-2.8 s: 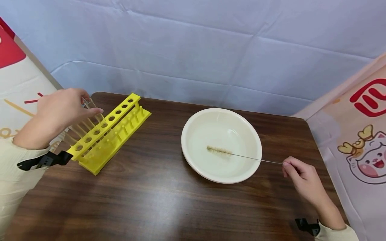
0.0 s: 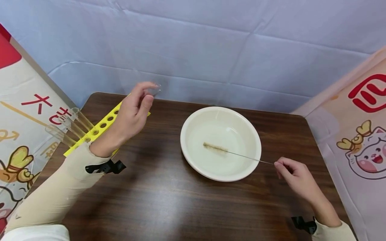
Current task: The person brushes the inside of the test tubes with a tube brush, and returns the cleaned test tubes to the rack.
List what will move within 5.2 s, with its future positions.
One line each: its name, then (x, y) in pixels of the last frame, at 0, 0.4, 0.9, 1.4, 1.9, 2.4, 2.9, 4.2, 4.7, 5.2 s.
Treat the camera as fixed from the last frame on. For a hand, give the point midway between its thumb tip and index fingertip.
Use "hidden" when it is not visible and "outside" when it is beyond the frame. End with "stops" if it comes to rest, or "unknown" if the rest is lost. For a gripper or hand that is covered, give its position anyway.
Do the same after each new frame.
clear glass test tube: (147, 97) (152, 109) (163, 118) (170, 123) (172, 125) (177, 127) (180, 130) (197, 136) (200, 136) (203, 135)
wire-handled tube brush: (244, 156) (241, 155) (246, 153) (258, 147) (261, 145) (257, 146) (249, 149) (223, 145) (215, 142) (216, 141)
left hand: (160, 91) (172, 106) (185, 118) (190, 127) (192, 129) (196, 132) (201, 135) (216, 142) (220, 143) (222, 143)
right hand: (280, 168) (274, 171) (284, 166) (301, 163) (308, 163) (305, 163) (295, 161) (266, 157) (253, 154) (260, 155)

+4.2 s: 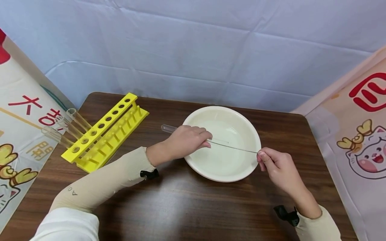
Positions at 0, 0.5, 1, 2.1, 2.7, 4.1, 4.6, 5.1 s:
clear glass test tube: (195, 136) (198, 136) (200, 135) (186, 131) (185, 132) (173, 126) (175, 127) (178, 128)
wire-handled tube brush: (221, 145) (212, 142) (214, 141) (231, 144) (240, 147) (247, 150) (246, 145) (241, 142)
left hand: (214, 142) (218, 143) (219, 143) (204, 138) (202, 137) (193, 133) (195, 133) (199, 133)
right hand: (264, 157) (250, 154) (257, 155) (273, 156) (284, 158) (297, 169) (291, 163) (288, 158)

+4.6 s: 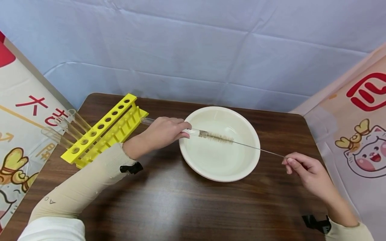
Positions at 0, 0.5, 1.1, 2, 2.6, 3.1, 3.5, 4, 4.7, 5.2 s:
clear glass test tube: (174, 127) (177, 128) (183, 131) (196, 136) (199, 136) (193, 131) (190, 131) (187, 131) (182, 129) (180, 129)
wire-handled tube brush: (245, 145) (240, 142) (230, 142) (212, 141) (214, 140) (218, 140) (223, 142) (234, 145) (245, 148) (249, 150)
left hand: (194, 133) (198, 133) (203, 137) (216, 143) (219, 143) (213, 139) (210, 139) (206, 139) (201, 136) (200, 136)
right hand: (290, 162) (286, 158) (272, 159) (253, 155) (257, 156) (265, 157) (268, 160) (278, 163) (291, 166) (297, 168)

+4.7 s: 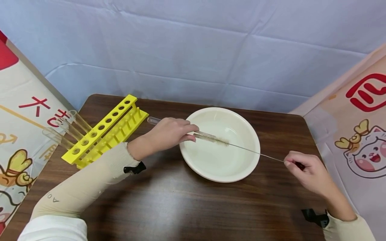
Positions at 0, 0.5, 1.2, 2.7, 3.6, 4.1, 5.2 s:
clear glass test tube: (182, 130) (180, 130) (178, 129) (189, 133) (198, 136) (197, 135) (191, 130)
wire-handled tube brush: (244, 149) (249, 151) (250, 150) (218, 142) (212, 141) (212, 140) (228, 142)
left hand: (201, 137) (200, 136) (197, 136) (210, 141) (217, 144) (216, 143) (209, 139)
right hand: (291, 166) (296, 168) (296, 162) (260, 157) (255, 158) (261, 157) (276, 158)

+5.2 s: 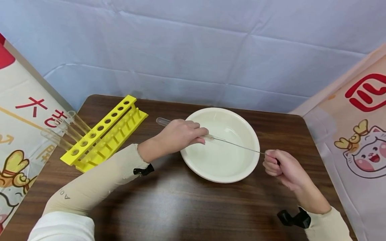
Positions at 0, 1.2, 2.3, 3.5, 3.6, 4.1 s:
clear glass test tube: (191, 131) (181, 128) (179, 131) (168, 118) (166, 116) (150, 106)
wire-handled tube brush: (228, 142) (247, 144) (253, 149) (257, 161) stops
left hand: (209, 139) (201, 134) (199, 137) (186, 118) (182, 115) (163, 106)
right hand: (276, 159) (298, 160) (300, 156) (300, 161) (299, 161) (297, 161)

